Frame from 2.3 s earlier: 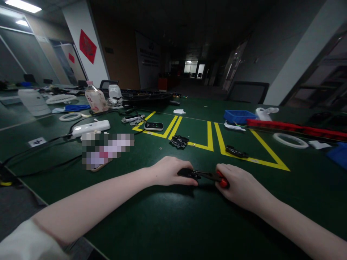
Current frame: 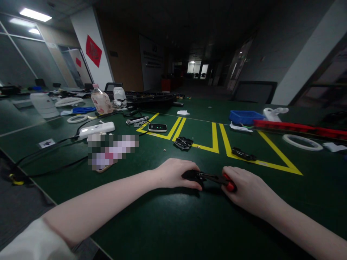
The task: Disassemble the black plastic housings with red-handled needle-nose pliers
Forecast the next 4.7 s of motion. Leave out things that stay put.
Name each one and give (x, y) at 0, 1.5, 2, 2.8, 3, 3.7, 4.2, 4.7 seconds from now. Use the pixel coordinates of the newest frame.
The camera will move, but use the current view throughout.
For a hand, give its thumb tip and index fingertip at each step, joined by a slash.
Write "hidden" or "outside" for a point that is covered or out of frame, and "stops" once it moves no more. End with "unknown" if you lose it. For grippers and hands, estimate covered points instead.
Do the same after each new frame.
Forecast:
red-handled needle-nose pliers: (225, 182) (224, 183) (227, 180) (236, 191) (234, 190) (234, 188) (230, 182) (228, 182)
black plastic housing: (192, 176) (194, 178) (194, 178) (194, 184) (194, 186) (191, 181) (193, 176) (193, 175)
left hand: (202, 190)/(199, 176) (204, 191)/(197, 180) (205, 191)/(198, 180) (208, 200)/(202, 186) (209, 205)/(202, 187) (205, 199)/(200, 183) (203, 192)/(201, 178) (202, 190)/(201, 175)
right hand: (223, 184)/(222, 181) (224, 185)/(221, 181) (223, 185)/(226, 187) (224, 196)/(230, 194) (228, 196)/(236, 198) (233, 195)/(237, 192) (229, 187)/(232, 185) (227, 187)/(231, 185)

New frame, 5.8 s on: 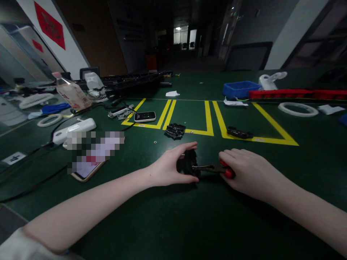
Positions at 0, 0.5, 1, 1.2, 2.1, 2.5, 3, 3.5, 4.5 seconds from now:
red-handled needle-nose pliers: (223, 169) (221, 168) (220, 160) (228, 147) (217, 149) (219, 148) (219, 156) (224, 158) (227, 169)
black plastic housing: (190, 164) (187, 162) (187, 161) (187, 157) (187, 163) (189, 162) (186, 161) (186, 163) (184, 166)
left hand: (199, 181)/(201, 142) (198, 179)/(198, 141) (198, 179)/(199, 141) (196, 173)/(197, 140) (194, 176)/(199, 148) (198, 178)/(200, 147) (200, 175)/(194, 147) (198, 177)/(195, 150) (203, 189)/(191, 156)
right hand: (224, 171)/(220, 167) (221, 171)/(216, 164) (215, 162)/(213, 156) (218, 150)/(219, 145) (212, 152)/(213, 142) (212, 152)/(214, 142) (213, 160)/(212, 149) (218, 163)/(213, 149) (228, 171)/(219, 154)

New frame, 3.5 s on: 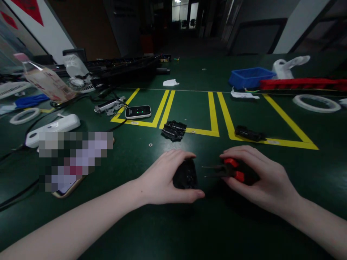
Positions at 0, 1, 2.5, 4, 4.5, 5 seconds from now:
red-handled needle-nose pliers: (233, 170) (236, 186) (228, 175) (226, 172) stops
black plastic housing: (185, 175) (184, 182) (183, 168) (182, 171) stops
left hand: (201, 195)/(197, 158) (208, 217)/(192, 168) (200, 184)/(189, 152) (193, 181)/(187, 168) (195, 183)/(188, 168) (195, 183)/(188, 169)
right hand: (224, 174)/(220, 158) (238, 187)/(228, 166) (232, 186)/(227, 165) (227, 183)/(225, 166) stops

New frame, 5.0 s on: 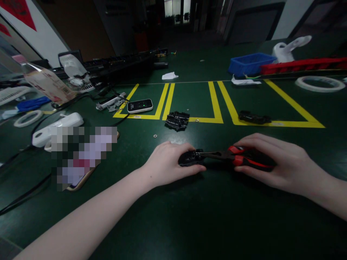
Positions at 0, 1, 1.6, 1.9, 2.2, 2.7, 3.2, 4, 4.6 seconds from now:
left hand: (205, 168)/(196, 156) (208, 169)/(184, 162) (210, 170)/(189, 163) (210, 170)/(188, 164) (211, 169)/(188, 164) (209, 169)/(190, 164) (212, 172)/(187, 167) (209, 172)/(194, 165) (208, 174)/(196, 165)
right hand: (239, 168)/(233, 148) (241, 164)/(233, 148) (240, 162)/(233, 145) (242, 161)/(238, 144) (241, 163)/(235, 145) (241, 165)/(234, 148) (241, 162)/(240, 146) (240, 163)/(232, 144) (240, 164)/(235, 149)

